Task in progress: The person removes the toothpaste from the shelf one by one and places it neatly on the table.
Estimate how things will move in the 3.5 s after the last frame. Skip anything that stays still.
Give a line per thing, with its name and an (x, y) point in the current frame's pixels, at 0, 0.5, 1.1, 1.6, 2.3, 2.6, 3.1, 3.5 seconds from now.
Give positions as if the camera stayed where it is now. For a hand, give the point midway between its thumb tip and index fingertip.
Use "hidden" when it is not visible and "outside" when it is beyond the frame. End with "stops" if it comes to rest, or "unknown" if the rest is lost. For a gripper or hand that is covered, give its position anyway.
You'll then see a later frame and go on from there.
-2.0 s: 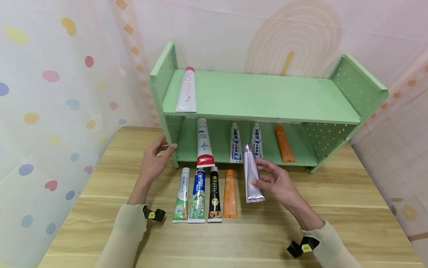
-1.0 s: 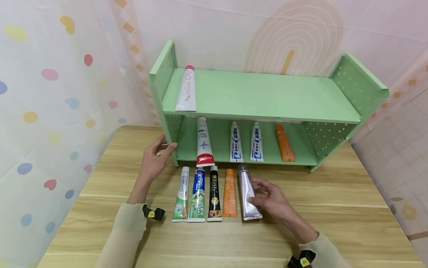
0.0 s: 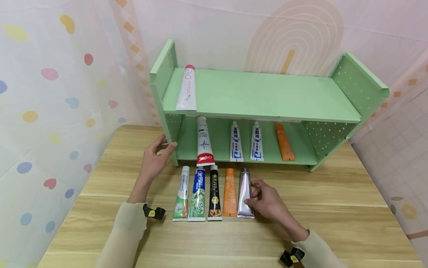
right hand: (238, 191) (237, 189) (236, 174) (233, 157) (218, 136) (210, 127) (194, 114) (179, 103)

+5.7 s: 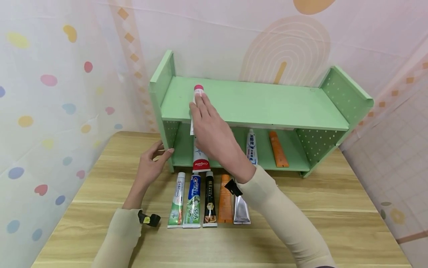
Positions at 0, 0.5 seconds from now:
right hand: (186, 118) (195, 120)

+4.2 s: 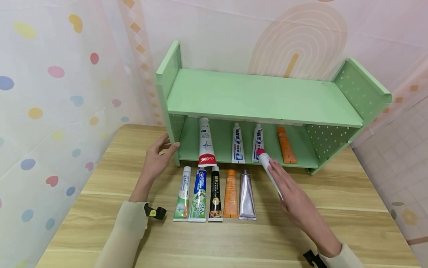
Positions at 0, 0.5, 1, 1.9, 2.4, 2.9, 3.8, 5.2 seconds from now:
white toothpaste tube with pink cap: (272, 173) (269, 183) (268, 187) (265, 193) stops
right hand: (267, 181) (267, 189) (263, 191) (256, 197) (255, 201) (256, 205) (255, 189) (278, 147)

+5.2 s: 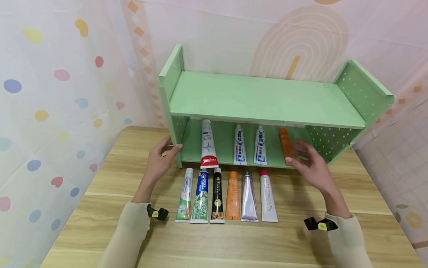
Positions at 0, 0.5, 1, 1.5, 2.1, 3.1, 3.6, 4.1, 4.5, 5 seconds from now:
orange toothpaste tube: (288, 147) (288, 147) (288, 148) (287, 148) (288, 149) (290, 155) (291, 163) (291, 175) (290, 184) (290, 192)
right hand: (280, 148) (283, 141) (280, 144) (277, 147) (279, 147) (281, 155) (282, 163) (281, 175) (280, 184) (280, 191)

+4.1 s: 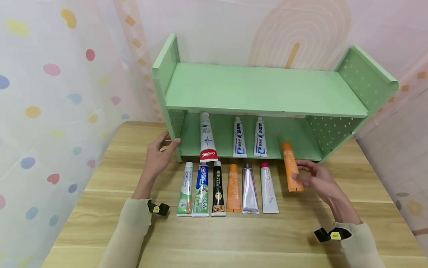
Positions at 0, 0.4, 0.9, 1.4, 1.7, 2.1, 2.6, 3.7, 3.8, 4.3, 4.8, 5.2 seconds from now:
orange toothpaste tube: (292, 167) (290, 176) (290, 185) (285, 188) stops
right hand: (282, 167) (281, 176) (280, 184) (275, 187) (273, 189) (275, 189) (275, 186) (271, 161) (270, 159) (264, 146) (257, 137) (253, 135)

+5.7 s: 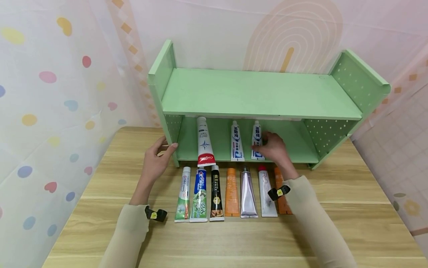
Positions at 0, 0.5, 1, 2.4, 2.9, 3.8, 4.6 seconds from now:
white and blue toothpaste tube: (257, 141) (257, 142) (258, 142) (269, 153) (281, 161) (294, 177) (299, 188)
right hand: (247, 141) (246, 141) (247, 141) (258, 152) (270, 159) (282, 174) (287, 183)

